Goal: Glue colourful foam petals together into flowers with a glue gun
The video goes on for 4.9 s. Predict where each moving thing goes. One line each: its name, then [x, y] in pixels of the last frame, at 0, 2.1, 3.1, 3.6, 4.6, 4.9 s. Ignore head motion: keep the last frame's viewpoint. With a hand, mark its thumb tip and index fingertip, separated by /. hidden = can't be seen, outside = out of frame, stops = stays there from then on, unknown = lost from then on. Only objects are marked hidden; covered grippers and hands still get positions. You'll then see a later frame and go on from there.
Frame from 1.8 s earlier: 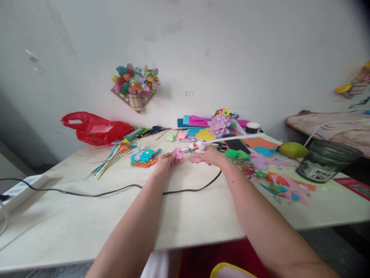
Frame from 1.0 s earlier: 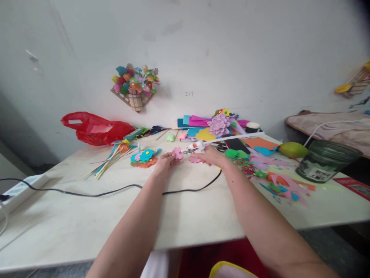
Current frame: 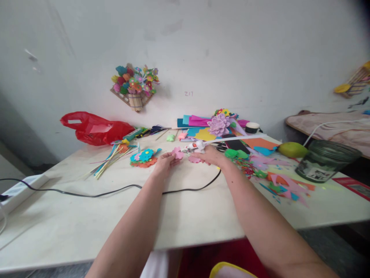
white hot glue gun: [198, 145] [185, 155] [178, 166] stops
pink foam flower: [177, 153] [160, 142] [177, 146] [178, 147] [185, 152] [186, 152]
left hand: [177, 155]/[177, 155] [158, 145]/[158, 145] [174, 149]/[174, 148] [175, 149]/[175, 149] [182, 153]/[183, 153] [183, 153]/[182, 154]
right hand: [191, 155]/[194, 154] [188, 161]/[187, 153] [203, 156]/[202, 157] [202, 154]/[202, 155] [191, 145]/[190, 147] [187, 148]/[185, 150]

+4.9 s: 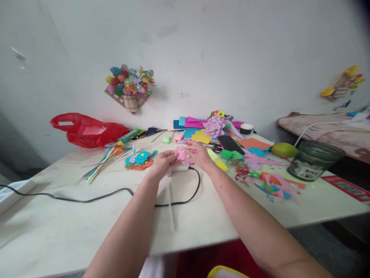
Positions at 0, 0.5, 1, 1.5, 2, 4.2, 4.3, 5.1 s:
right hand: [183, 150]/[182, 151] [182, 151]/[181, 150] [185, 148]/[184, 150] [182, 152]/[187, 156] [186, 147]/[188, 154] [182, 154]/[189, 156] [182, 154]/[189, 156] [185, 148]/[186, 154]

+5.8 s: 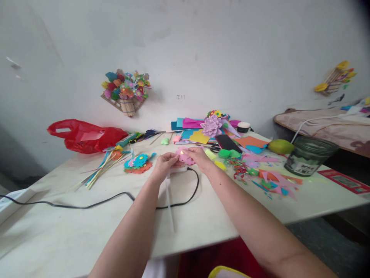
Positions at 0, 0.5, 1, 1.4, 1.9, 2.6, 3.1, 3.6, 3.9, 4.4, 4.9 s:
right hand: [182, 149]/[184, 155] [180, 153]/[187, 158] [182, 151]/[185, 157] [180, 153]/[187, 157] [180, 155]/[187, 158] [183, 149]/[185, 156] [189, 144]/[188, 149] [194, 142]/[194, 144] [184, 149]/[185, 155] [180, 156]/[185, 158] [182, 152]/[186, 158]

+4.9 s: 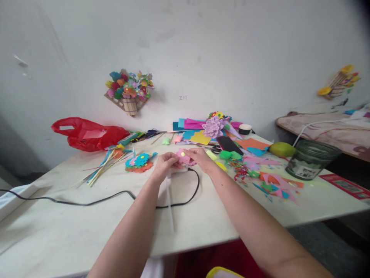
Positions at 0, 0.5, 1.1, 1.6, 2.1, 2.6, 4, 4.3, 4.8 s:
pink foam flower: [183, 156] [184, 156] [184, 156] [184, 156] [184, 157] [185, 156] [180, 152] [169, 147] [145, 147]
small yellow foam dot: [183, 154] [184, 154] [183, 154] [183, 153] [183, 155] [183, 155] [180, 150] [169, 146] [145, 147]
left hand: [180, 158]/[178, 160] [180, 158]/[179, 161] [182, 159]/[180, 161] [182, 158]/[180, 160] [180, 157]/[180, 159] [182, 156]/[181, 159] [178, 152]/[177, 156] [166, 147]/[165, 151] [143, 149]/[144, 153]
right hand: [183, 153]/[187, 159] [182, 155]/[186, 158] [183, 154]/[187, 159] [184, 152]/[187, 158] [184, 152]/[187, 157] [183, 153]/[187, 157] [182, 152]/[185, 158] [185, 150]/[186, 156] [199, 141]/[198, 146]

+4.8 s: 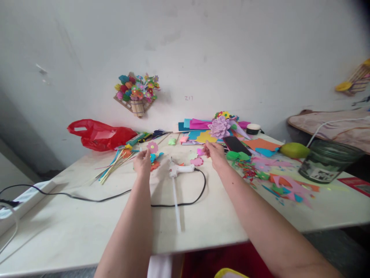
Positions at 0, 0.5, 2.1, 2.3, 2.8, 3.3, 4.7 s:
pink foam flower: [152, 147] [148, 154] [148, 159] stops
small yellow foam dot: [152, 147] [148, 153] [148, 158] stops
pale yellow foam piece: [218, 156] [218, 156] [218, 156] [218, 156] [215, 155] [212, 152] [213, 149]
left hand: [150, 149]/[151, 153] [147, 155]/[144, 158] [184, 157]/[183, 160] [183, 157]/[182, 160] [182, 157]/[182, 159] [183, 158]/[182, 160] [184, 159]/[185, 150]
right hand: [206, 141]/[204, 146] [204, 145]/[204, 148] [216, 142]/[216, 146] [221, 143]/[221, 143] [215, 153]/[219, 149] [213, 157]/[213, 151] [215, 152]/[215, 148]

